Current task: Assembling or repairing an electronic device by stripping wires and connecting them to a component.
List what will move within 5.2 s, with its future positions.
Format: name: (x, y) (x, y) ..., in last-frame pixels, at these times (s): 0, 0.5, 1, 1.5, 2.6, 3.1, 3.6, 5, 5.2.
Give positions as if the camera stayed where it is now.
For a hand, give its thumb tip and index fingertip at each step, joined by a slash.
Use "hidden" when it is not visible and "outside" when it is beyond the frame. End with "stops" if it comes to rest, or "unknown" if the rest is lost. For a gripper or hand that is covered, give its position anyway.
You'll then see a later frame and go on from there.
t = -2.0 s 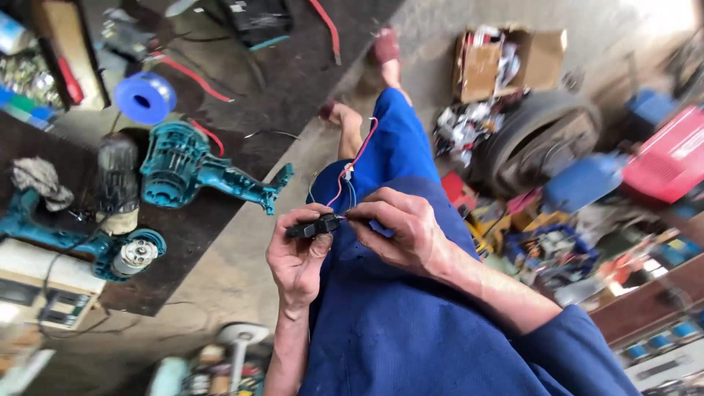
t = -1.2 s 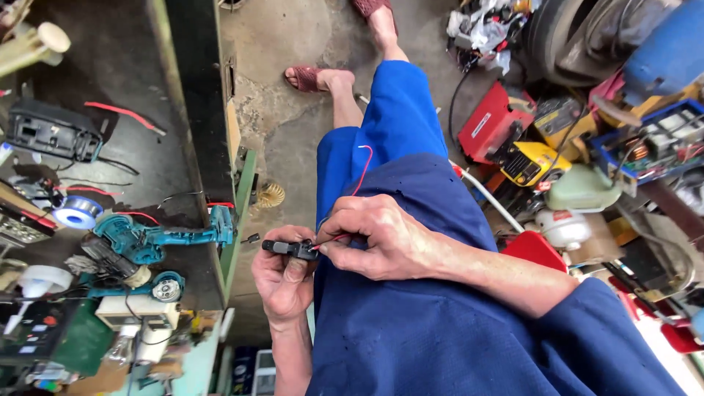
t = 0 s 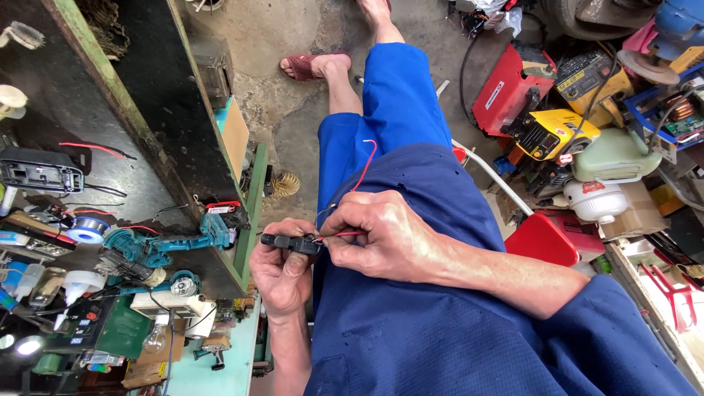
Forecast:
black trigger switch with wires: (293, 243) (287, 241) (287, 240) (285, 241) (232, 272) (208, 287) (194, 297) (178, 337) (180, 329)
pliers with yellow-green handles: hidden hidden hidden hidden outside outside hidden (268, 247) (284, 229)
left hand: (301, 253)/(297, 238) (298, 252)/(294, 236) (301, 245)/(294, 235) (299, 249)/(292, 236) (233, 263)/(236, 262) (209, 276)/(215, 277) (196, 286)/(200, 282) (215, 313)/(212, 312) (220, 304)/(221, 301)
right hand: (334, 244)/(326, 237) (324, 239)/(322, 238) (322, 235)/(318, 235) (316, 229)/(312, 233) (251, 252)/(267, 248) (10, 5)/outside outside (297, 206)/(262, 200) (306, 177)/(276, 180)

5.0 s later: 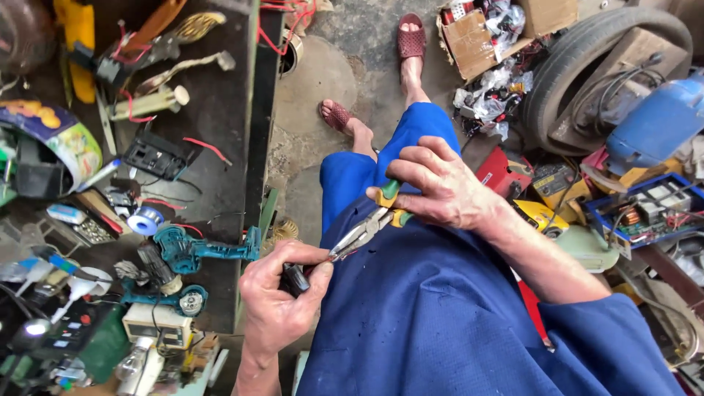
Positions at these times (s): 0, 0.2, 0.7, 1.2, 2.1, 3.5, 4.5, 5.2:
black trigger switch with wires: (295, 277) (310, 263) (319, 257) (305, 273) (293, 276) (297, 278) (300, 249) (305, 253)
pliers with yellow-green handles: (374, 220) (394, 205) (402, 200) (381, 214) (369, 216) (363, 223) (349, 202) (352, 210)
left hand: (326, 263)/(325, 262) (341, 250)/(343, 248) (344, 238)/(347, 239) (326, 251)/(329, 252) (313, 249)/(318, 251) (328, 254)/(326, 255) (325, 224)/(322, 227) (333, 234)/(329, 239)
right hand: (395, 197)/(370, 190) (409, 177)/(390, 174) (426, 191)/(426, 174) (396, 199)/(390, 170) (389, 217)/(372, 175) (346, 224)/(356, 178) (346, 190)/(336, 166) (337, 202)/(342, 175)

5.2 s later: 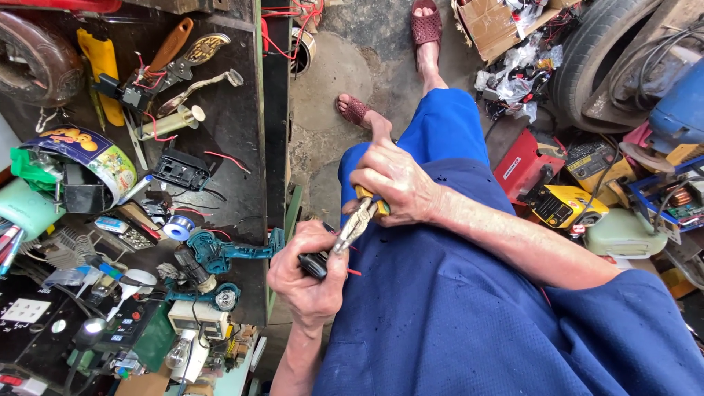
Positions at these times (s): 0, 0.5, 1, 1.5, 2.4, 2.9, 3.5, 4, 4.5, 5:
black trigger switch with wires: (315, 264) (322, 269) (317, 265) (324, 268) (315, 267) (320, 281) (318, 280) (329, 296) (314, 280) (322, 292)
left hand: (341, 245)/(337, 249) (350, 261)/(347, 267) (349, 253)/(347, 254) (353, 254)/(351, 257) (344, 250)/(343, 245) (344, 256)/(340, 258) (341, 253)/(334, 257) (352, 270)/(341, 267) (332, 251)/(331, 254) (345, 264)/(344, 266)
right hand: (346, 210)/(350, 183) (346, 218)/(344, 187) (341, 200)/(358, 192) (341, 213)/(331, 189) (332, 199)/(343, 192) (328, 211)/(328, 194) (329, 207)/(333, 194) (325, 223)/(335, 200) (325, 210)/(333, 193) (326, 220)/(331, 195)

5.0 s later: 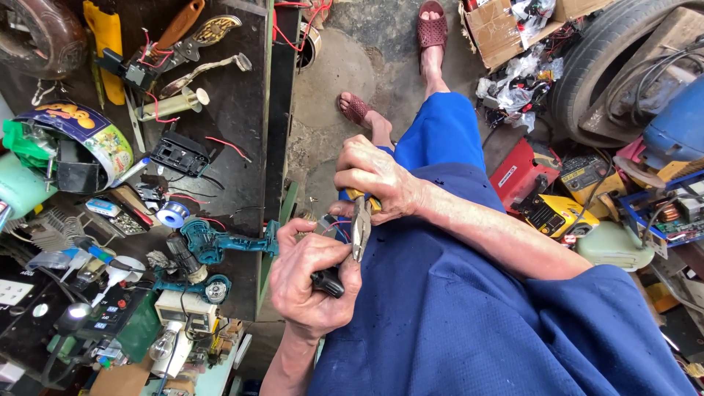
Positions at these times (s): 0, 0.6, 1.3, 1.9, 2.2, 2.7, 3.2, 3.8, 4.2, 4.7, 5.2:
black trigger switch with wires: (327, 282) (312, 266) (316, 261) (324, 272) (336, 265) (468, 168) outside hidden hidden hidden hidden
pliers with yellow-green handles: (361, 216) (355, 207) (354, 211) (356, 213) (359, 205) (474, 104) outside hidden hidden hidden hidden
left hand: (351, 255)/(349, 257) (336, 242)/(335, 243) (340, 237)/(334, 238) (346, 248)/(344, 248) (351, 236)/(350, 233) (476, 129)/(474, 130) outside unknown
right hand: (331, 211)/(337, 187) (328, 198)/(339, 180) (328, 198)/(346, 186) (324, 205)/(337, 182) (333, 197)/(338, 174) (438, 84)/(454, 74) outside unknown

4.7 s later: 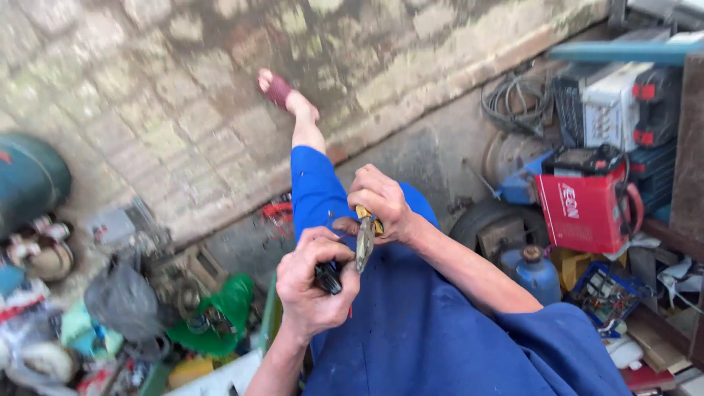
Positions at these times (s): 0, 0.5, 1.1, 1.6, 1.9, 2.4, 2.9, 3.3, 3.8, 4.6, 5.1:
black trigger switch with wires: (328, 276) (151, 172) outside hidden hidden hidden hidden hidden hidden hidden hidden
pliers with yellow-green handles: (365, 231) (225, 106) outside outside outside hidden hidden hidden hidden hidden hidden
left hand: (350, 263)/(348, 265) (183, 142)/(172, 144) outside unknown
right hand: (339, 230)/(353, 211) (171, 105)/(203, 78) outside outside outside unknown

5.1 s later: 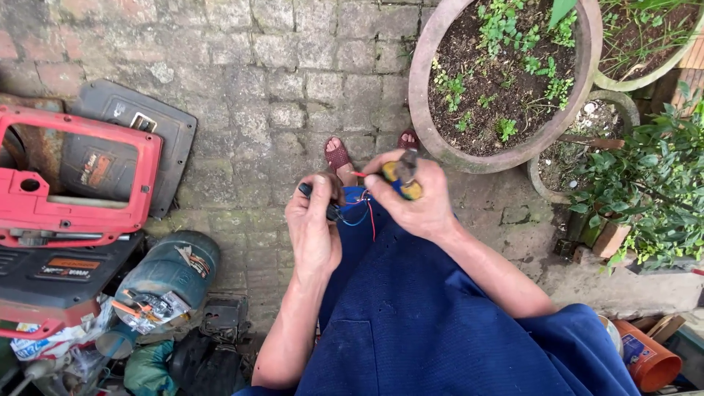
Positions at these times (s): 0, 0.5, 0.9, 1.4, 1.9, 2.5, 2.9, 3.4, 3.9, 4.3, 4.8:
black trigger switch with wires: (321, 201) (321, 209) (319, 210) (317, 209) (319, 211) (318, 214) (317, 217) stops
pliers with yellow-green handles: (404, 176) (376, 215) (361, 224) (360, 225) (356, 227) (359, 227) (359, 224) (360, 227) (368, 225) (375, 227) (388, 212)
left hand: (321, 176)/(333, 186) (320, 215)/(322, 195) (315, 216)/(316, 198) (316, 217)/(315, 203) (322, 220)/(318, 204) (325, 222)/(317, 207) (324, 223)/(316, 210) (326, 224)/(317, 212) (326, 226)/(318, 214) (322, 231)/(313, 217) (313, 225)/(316, 207)
right hand: (365, 179)/(364, 170) (355, 215)/(353, 209) (359, 223)/(352, 215) (361, 226)/(354, 215) (361, 225)/(354, 215) (365, 225)/(356, 218) (365, 225)/(356, 217) (362, 227)/(356, 216) (356, 223)/(351, 220) (350, 221)/(349, 224) (354, 219)/(355, 222)

